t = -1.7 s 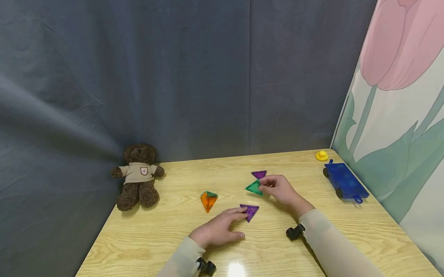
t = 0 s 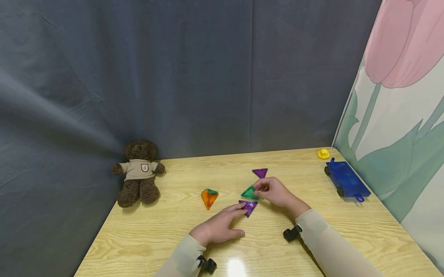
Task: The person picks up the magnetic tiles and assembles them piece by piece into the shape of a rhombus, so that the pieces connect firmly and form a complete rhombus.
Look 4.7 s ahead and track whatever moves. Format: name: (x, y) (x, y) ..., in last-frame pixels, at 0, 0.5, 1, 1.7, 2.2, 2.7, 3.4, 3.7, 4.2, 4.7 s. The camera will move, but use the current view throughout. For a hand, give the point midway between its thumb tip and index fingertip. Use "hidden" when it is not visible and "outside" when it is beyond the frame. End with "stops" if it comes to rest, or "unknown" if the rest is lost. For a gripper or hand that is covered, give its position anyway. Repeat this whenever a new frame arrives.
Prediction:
right hand: (258, 192) (257, 195) (257, 197) (257, 197) (265, 188) (270, 177) (268, 173) (268, 172) (266, 174) (266, 177)

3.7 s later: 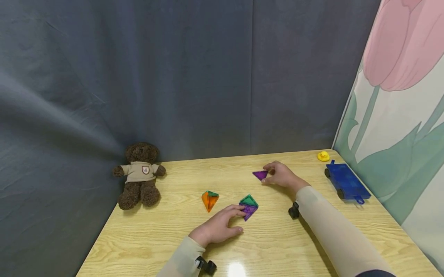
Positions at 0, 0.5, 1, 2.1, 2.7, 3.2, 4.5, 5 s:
purple triangular magnetic tile: (261, 175) (261, 175) (260, 176) (264, 178) (266, 181) (270, 181) (266, 180) (262, 189)
right hand: (268, 174) (266, 176) (266, 179) (271, 177) (274, 178) (278, 179) (274, 177) (269, 187)

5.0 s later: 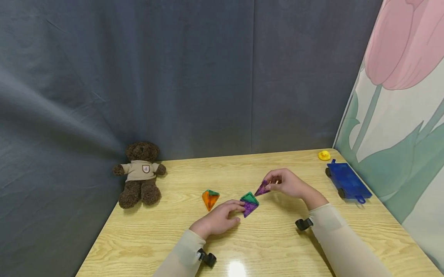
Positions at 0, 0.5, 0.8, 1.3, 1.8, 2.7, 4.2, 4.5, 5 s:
green triangular magnetic tile: (249, 199) (249, 199) (249, 199) (249, 199) (249, 199) (246, 198) (251, 194) (253, 190) (257, 188)
purple triangular magnetic tile: (249, 208) (248, 208) (247, 208) (247, 208) (246, 208) (246, 208) (249, 203) (252, 200) (255, 196)
purple triangular magnetic tile: (263, 189) (258, 200) (255, 203) (252, 206) (251, 206) (251, 208) (254, 202) (257, 200) (260, 196)
right hand: (270, 186) (264, 197) (261, 200) (259, 203) (258, 203) (257, 203) (263, 198) (266, 195) (269, 192)

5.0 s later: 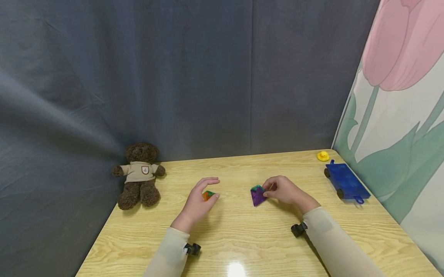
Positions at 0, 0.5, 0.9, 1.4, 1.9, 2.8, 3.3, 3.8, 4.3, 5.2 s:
green triangular magnetic tile: (256, 189) (258, 185) (260, 185) (259, 185) (260, 185) (257, 189) (252, 192) (249, 194) (247, 196) (247, 197)
purple triangular magnetic tile: (255, 197) (256, 194) (258, 192) (257, 192) (257, 192) (255, 197) (251, 201) (248, 203) (246, 204) (244, 206)
purple triangular magnetic tile: (259, 197) (261, 194) (263, 192) (263, 192) (263, 192) (260, 197) (256, 201) (253, 203) (251, 204) (251, 206)
orange and green magnetic tile pyramid: (208, 195) (208, 195) (208, 195) (210, 200) (210, 200) (215, 202) (223, 204) (228, 205) (232, 206) (237, 207)
left hand: (225, 188) (216, 188) (214, 192) (212, 196) (213, 197) (220, 201) (227, 203) (232, 203) (236, 204) (240, 205)
right hand: (268, 193) (271, 191) (273, 189) (272, 190) (272, 191) (269, 194) (266, 198) (263, 201) stops

